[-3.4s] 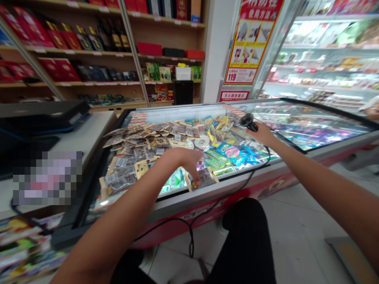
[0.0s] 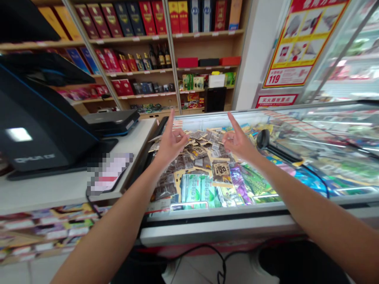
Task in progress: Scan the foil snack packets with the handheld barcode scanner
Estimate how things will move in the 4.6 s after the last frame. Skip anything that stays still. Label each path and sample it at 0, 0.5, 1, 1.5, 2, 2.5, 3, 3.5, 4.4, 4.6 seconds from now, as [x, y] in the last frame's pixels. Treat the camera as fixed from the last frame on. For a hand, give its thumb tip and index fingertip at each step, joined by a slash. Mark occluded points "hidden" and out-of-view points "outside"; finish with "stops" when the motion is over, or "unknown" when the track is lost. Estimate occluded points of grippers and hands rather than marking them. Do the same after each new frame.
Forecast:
black and yellow barcode scanner: [272, 147] [272, 147] [272, 147] [276, 152] [194, 146] [175, 132] [207, 144] [225, 150] [212, 150] [213, 151]
tan-edged foil snack packet: hidden hidden hidden hidden hidden hidden [234, 142] [234, 126] hidden hidden
left hand: [192, 136]/[181, 114] [146, 121]/[167, 147] [170, 118]/[182, 145] [196, 133]/[200, 157] [203, 139]/[204, 143] [177, 119]/[185, 128] [205, 140]/[214, 147] [225, 155]/[217, 162] [210, 143]/[209, 156] [212, 145]/[211, 157]
right hand: [220, 141]/[222, 119] [270, 115]/[248, 143] [263, 139]/[277, 127] [271, 151]/[283, 158] [208, 160]/[216, 149] [230, 138]/[234, 133] [226, 141]/[231, 136] [234, 122]/[240, 119] unknown

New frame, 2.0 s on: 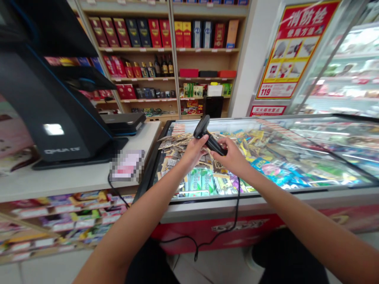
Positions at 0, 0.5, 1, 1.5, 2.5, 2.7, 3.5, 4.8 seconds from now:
black and yellow barcode scanner: [207, 136] [192, 129] [214, 136] [225, 141] [216, 142] stops
tan-edged foil snack packet: hidden hidden [230, 143] [231, 129] hidden hidden hidden hidden
left hand: [209, 136]/[208, 140] [191, 121]/[194, 128] [210, 137]/[215, 144] [224, 148]/[218, 155] [213, 140]/[212, 151] [214, 142]/[213, 152] [212, 139]/[215, 148] [213, 141]/[215, 151]
right hand: [211, 152]/[217, 145] [227, 139]/[231, 135] [224, 142]/[228, 138] [230, 127]/[235, 124] unknown

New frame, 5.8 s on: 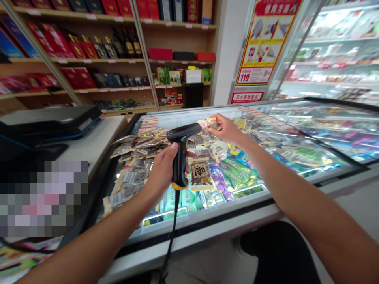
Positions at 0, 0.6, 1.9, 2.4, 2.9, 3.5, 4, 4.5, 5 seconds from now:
black and yellow barcode scanner: [181, 151] [182, 151] [180, 149] [181, 151] [182, 152] [188, 158] [184, 155] stops
tan snack packet with dark label: [201, 173] [201, 173] [201, 173] [201, 173] [201, 173] [201, 173] [201, 173] [210, 179] [217, 163]
tan-edged foil snack packet: [207, 129] [207, 129] [238, 126] hidden hidden hidden hidden hidden hidden
tan-edged foil snack packet: hidden hidden [202, 142] [201, 147] [203, 139] [213, 138] [236, 138] hidden hidden
left hand: [178, 142]/[190, 151] [179, 140]/[193, 154] [177, 139]/[190, 151] [180, 141]/[188, 151] [182, 142]/[190, 153] [187, 147]/[195, 158] [185, 143]/[193, 157] [184, 143]/[193, 158] [180, 143]/[191, 154]
right hand: [208, 130]/[208, 123] [206, 131]/[206, 123] [235, 126]/[235, 121] [208, 160]/[206, 152] [211, 134]/[207, 134] [213, 130]/[206, 131] [230, 131]/[230, 133] [203, 179]/[194, 168] [213, 167]/[210, 155]

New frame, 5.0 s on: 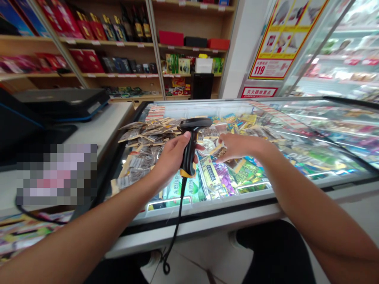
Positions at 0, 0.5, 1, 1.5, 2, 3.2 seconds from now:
black and yellow barcode scanner: [191, 144] [188, 143] [187, 141] [184, 139] [189, 143] [178, 133]
tan snack packet with dark label: [226, 155] [232, 122] [232, 123] hidden hidden hidden
tan-edged foil snack packet: hidden [208, 127] [208, 127] [206, 130] [215, 132] hidden
left hand: [190, 132]/[199, 145] [186, 127]/[203, 147] [183, 125]/[199, 142] [181, 124]/[193, 137] [187, 127]/[198, 139] [175, 113]/[185, 127]
right hand: [219, 160]/[216, 148] [234, 114]/[220, 115] [230, 118]/[221, 121] [212, 127]/[217, 128] [217, 129]/[220, 126] [211, 129]/[212, 131]

